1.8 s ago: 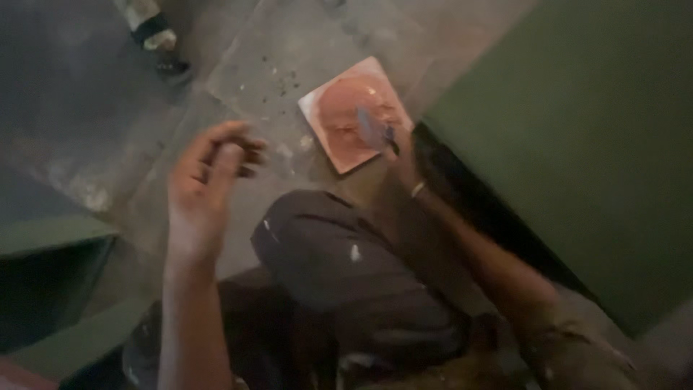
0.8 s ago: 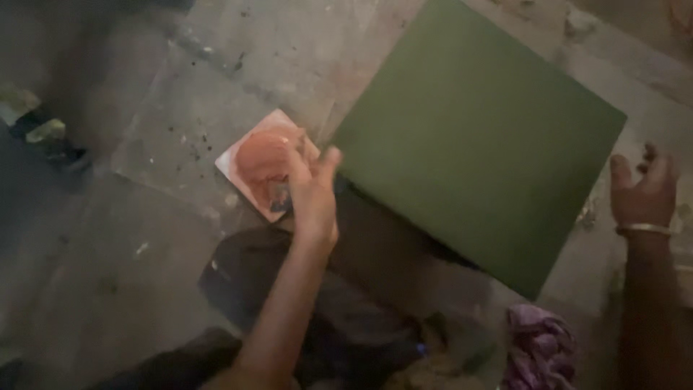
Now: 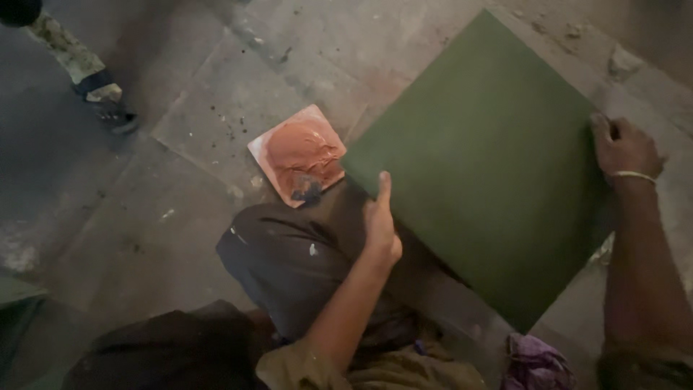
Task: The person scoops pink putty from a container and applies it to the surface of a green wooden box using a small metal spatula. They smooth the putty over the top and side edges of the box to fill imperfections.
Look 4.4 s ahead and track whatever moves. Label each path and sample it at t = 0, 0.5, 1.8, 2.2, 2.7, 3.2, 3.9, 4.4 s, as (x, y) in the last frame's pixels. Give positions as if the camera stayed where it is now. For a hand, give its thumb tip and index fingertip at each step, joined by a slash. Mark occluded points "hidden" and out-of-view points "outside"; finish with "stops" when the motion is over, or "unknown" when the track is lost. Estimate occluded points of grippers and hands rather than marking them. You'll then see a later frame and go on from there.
green wooden box: (493, 173) (505, 194) (534, 233) (469, 233) (422, 244) (400, 242) (302, 231) (71, 295)
left hand: (381, 175)/(389, 174) (399, 179)/(391, 167) (288, 140)/(294, 132) (296, 200)/(331, 163) (205, 279)/(227, 214) (188, 343)/(221, 282) (103, 375)/(115, 291) outside
right hand: (598, 119)/(614, 130) (629, 177)/(632, 187) (575, 229)/(576, 236) (603, 249)/(603, 253) (576, 227)/(578, 224) (561, 221)/(562, 216) (443, 180)/(448, 172) (69, 231)/(69, 164)

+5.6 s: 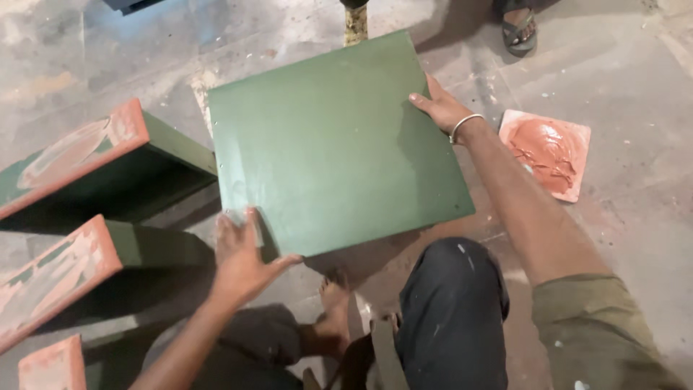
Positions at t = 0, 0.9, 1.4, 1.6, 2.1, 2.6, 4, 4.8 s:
green wooden box: (338, 146) (331, 164) stops
square board with pink putty: (545, 154) (545, 154) (545, 154) (539, 145) (516, 165) (490, 190) (503, 186) (503, 186)
small metal spatula: (525, 168) (525, 168) (525, 168) (524, 168) (507, 191) (500, 206) (496, 188) (486, 178)
left hand: (298, 257)/(245, 204) (396, 273)/(404, 224) (516, 200)/(496, 190) (498, 192)/(480, 175) (476, 218)/(459, 202) (461, 249)/(443, 234) (459, 241)/(449, 225) (462, 235)/(452, 218)
right hand: (407, 96)/(412, 69) (507, 191)/(504, 166) (546, 206)/(556, 199) (551, 205)/(567, 196) (544, 224)/(554, 210) (489, 251)/(496, 226) (481, 220)/(480, 217) (481, 210)/(480, 205)

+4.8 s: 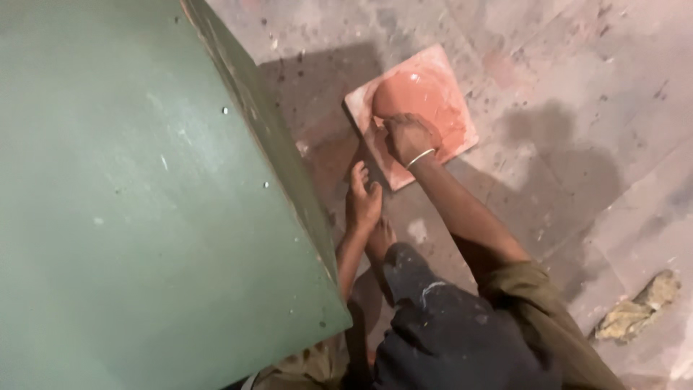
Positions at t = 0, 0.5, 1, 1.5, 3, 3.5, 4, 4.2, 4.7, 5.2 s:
small metal spatula: (382, 125) (394, 150) (388, 130) (391, 154) outside outside outside outside outside (109, 293)
left hand: (374, 185)/(359, 164) (376, 185)/(363, 165) (377, 187)/(361, 165) (379, 185)/(359, 159) (131, 15)/outside (138, 11)/outside (88, 1)/outside outside (127, 19)/outside (138, 22)/outside
right hand: (392, 141)/(389, 133) (389, 160)/(390, 152) (392, 154)/(391, 142) (378, 150)/(380, 145) outside outside outside outside outside (257, 119)/(262, 108)

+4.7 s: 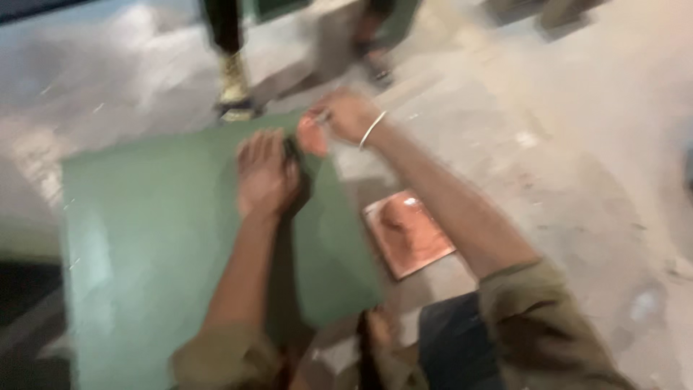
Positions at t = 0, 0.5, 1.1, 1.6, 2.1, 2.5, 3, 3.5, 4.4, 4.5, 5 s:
small metal spatula: (319, 114) (344, 202) (346, 172) (365, 244) (379, 252) (333, 212) (349, 221) (335, 205) (357, 231) (337, 219) (354, 219)
left hand: (290, 162)/(278, 131) (290, 165)/(277, 135) (288, 169)/(275, 142) (284, 170)/(271, 143) (285, 172)/(273, 145) (289, 175)/(276, 147) (289, 183)/(278, 155) (293, 188)/(282, 159) (295, 188)/(285, 161) (293, 184)/(282, 159) (292, 183)/(280, 156)
right hand: (324, 118)/(308, 112) (343, 199)/(344, 196) (366, 176)/(354, 171) (371, 244)/(353, 236) (396, 247)/(373, 240) (345, 212)/(334, 211) (371, 231)/(342, 222) (343, 212)/(336, 202) (370, 240)/(351, 224) (339, 221)/(343, 213) (380, 219)/(351, 212)

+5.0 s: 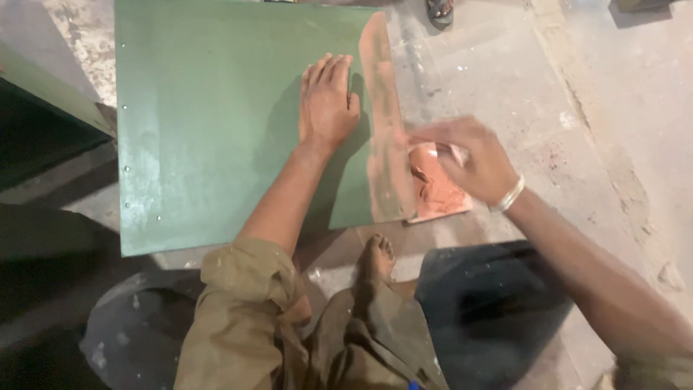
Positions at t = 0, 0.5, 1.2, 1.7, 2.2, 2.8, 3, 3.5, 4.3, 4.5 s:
green wooden box: (262, 121) (262, 121) (262, 121) (262, 121) (262, 121) (262, 121) (262, 121) (262, 121) (288, 116) (282, 103)
small metal spatula: (417, 144) (397, 82) (400, 158) (408, 173) (384, 172) (415, 201) (413, 174) (414, 227) (415, 185) (428, 144)
left hand: (348, 94)/(346, 58) (344, 84)/(337, 43) (343, 85)/(337, 48) (339, 85)/(335, 53) (339, 89)/(336, 58) (334, 94)/(334, 61) (337, 97)/(336, 64) (336, 101)/(333, 70) (151, 126)/(136, 121) (139, 123)/(134, 115)
right hand: (443, 152)/(418, 135) (411, 94)/(393, 75) (412, 161)/(396, 151) (427, 178)/(399, 164) (394, 173)/(381, 168) (438, 212)/(401, 197) (428, 184)/(408, 159) (434, 237)/(415, 221) (427, 188)/(414, 164) (434, 148)/(427, 110)

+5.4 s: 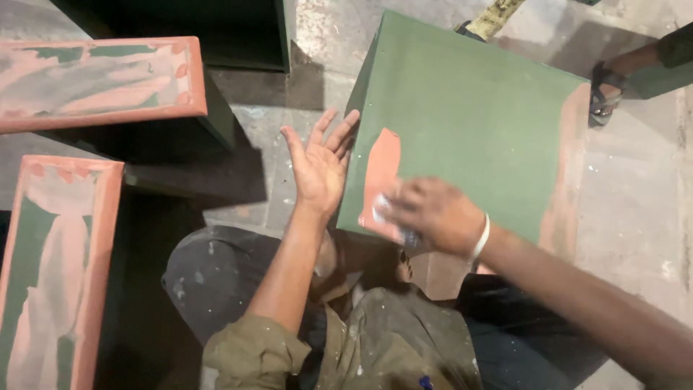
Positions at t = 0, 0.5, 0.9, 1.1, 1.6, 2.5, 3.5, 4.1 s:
small metal spatula: (388, 219) (371, 196) (384, 126) (370, 189) (381, 115) (394, 134) (400, 50) (381, 49)
left hand: (283, 129)/(337, 109) (282, 132)/(337, 112) (280, 131)/(332, 110) (276, 133)/(332, 110) (263, 139)/(319, 115) (291, 115)/(342, 96) (282, 112)/(330, 92) (281, 117)/(328, 95)
right hand: (407, 235)/(383, 209) (391, 202)/(383, 190) (408, 146)/(381, 128) (395, 201)/(364, 184) (393, 130)/(385, 115) (420, 139)/(387, 123) (414, 59)/(414, 48) (405, 58)/(369, 50)

